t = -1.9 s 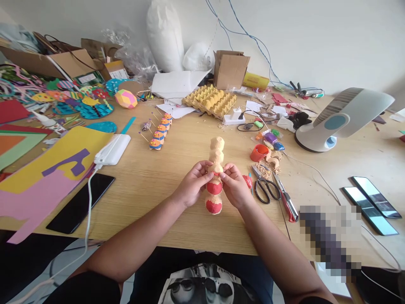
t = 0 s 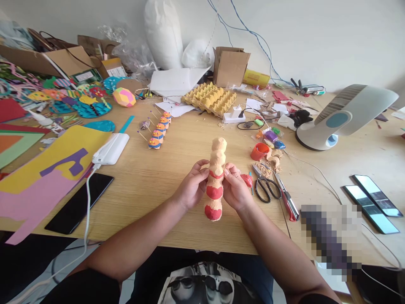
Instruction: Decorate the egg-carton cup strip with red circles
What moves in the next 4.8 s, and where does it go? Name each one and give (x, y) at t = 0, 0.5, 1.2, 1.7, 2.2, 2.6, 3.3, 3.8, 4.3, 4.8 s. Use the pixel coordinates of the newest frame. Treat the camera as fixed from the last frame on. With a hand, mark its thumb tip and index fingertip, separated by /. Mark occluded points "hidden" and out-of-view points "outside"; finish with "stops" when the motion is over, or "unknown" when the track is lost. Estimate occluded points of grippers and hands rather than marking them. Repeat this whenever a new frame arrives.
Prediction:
left hand: (210, 168)/(207, 162) (214, 174)/(208, 159) (214, 174)/(204, 158) (214, 177)/(208, 158) (216, 181)/(215, 166) (217, 180)/(214, 167) (215, 182)/(214, 166) (214, 181)/(213, 170) (215, 178)/(213, 170) (216, 174)/(213, 172)
right hand: (225, 170)/(228, 169) (221, 176)/(226, 166) (220, 175)/(228, 168) (223, 178)/(226, 166) (220, 178)/(220, 166) (217, 180)/(218, 166) (219, 180)/(218, 166) (217, 180)/(218, 170) (217, 177)/(218, 170) (218, 174)/(218, 172)

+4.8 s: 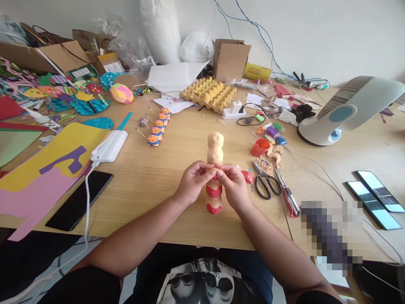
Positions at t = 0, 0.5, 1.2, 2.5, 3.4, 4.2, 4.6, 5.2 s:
left hand: (215, 171)/(212, 169) (210, 165)/(211, 165) (212, 169)/(213, 168) (213, 173)/(213, 165) (211, 167)/(213, 160) (215, 177)/(214, 164) stops

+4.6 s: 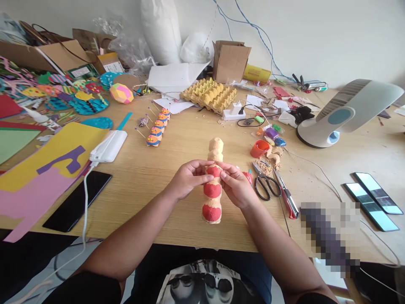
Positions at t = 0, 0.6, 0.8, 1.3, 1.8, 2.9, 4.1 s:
left hand: (213, 177)/(213, 163) (214, 176)/(214, 164) (213, 174)/(214, 163) (211, 171)/(213, 162) (213, 175)/(213, 162) (210, 173)/(212, 163) (210, 168)/(206, 167)
right hand: (221, 172)/(218, 164) (215, 177)/(217, 165) (217, 176)/(218, 166) (222, 174)/(220, 165) (222, 173)/(218, 164) (224, 174)/(221, 167) (220, 172)/(219, 169)

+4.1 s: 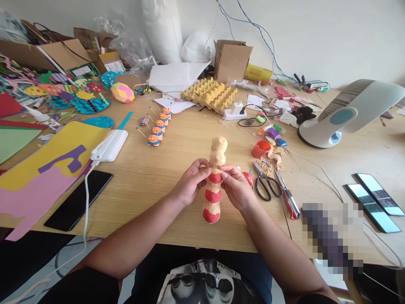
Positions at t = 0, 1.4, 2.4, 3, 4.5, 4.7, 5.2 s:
left hand: (211, 169)/(207, 167) (211, 168)/(219, 172) (210, 165)/(215, 172) stops
right hand: (221, 172)/(220, 170) (226, 170)/(228, 166) (220, 173)/(219, 178) (218, 177)/(217, 178) (222, 175)/(218, 180) stops

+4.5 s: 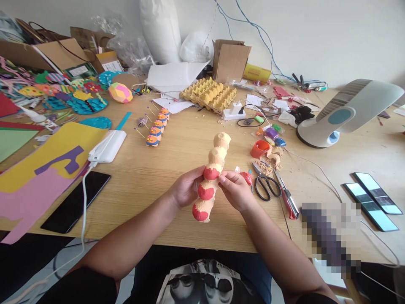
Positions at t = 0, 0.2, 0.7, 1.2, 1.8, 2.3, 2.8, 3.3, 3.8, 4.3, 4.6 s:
left hand: (208, 166)/(213, 175) (208, 166)/(215, 175) (207, 166)/(213, 174) (208, 168)/(211, 178) (210, 170)/(213, 179) stops

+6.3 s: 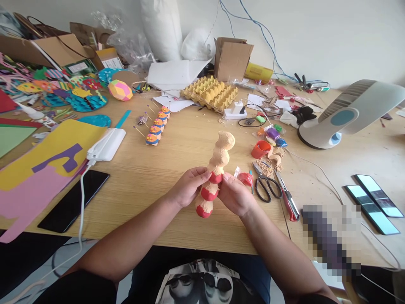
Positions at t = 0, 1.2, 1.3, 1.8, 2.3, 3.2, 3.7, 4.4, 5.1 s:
right hand: (224, 174)/(216, 178) (224, 173)/(220, 177) (224, 173)/(220, 178) (220, 179)/(218, 177) (221, 178)/(219, 178) (223, 174)/(220, 179) (224, 173)/(220, 178) (214, 180)/(217, 179) (219, 178)/(217, 177)

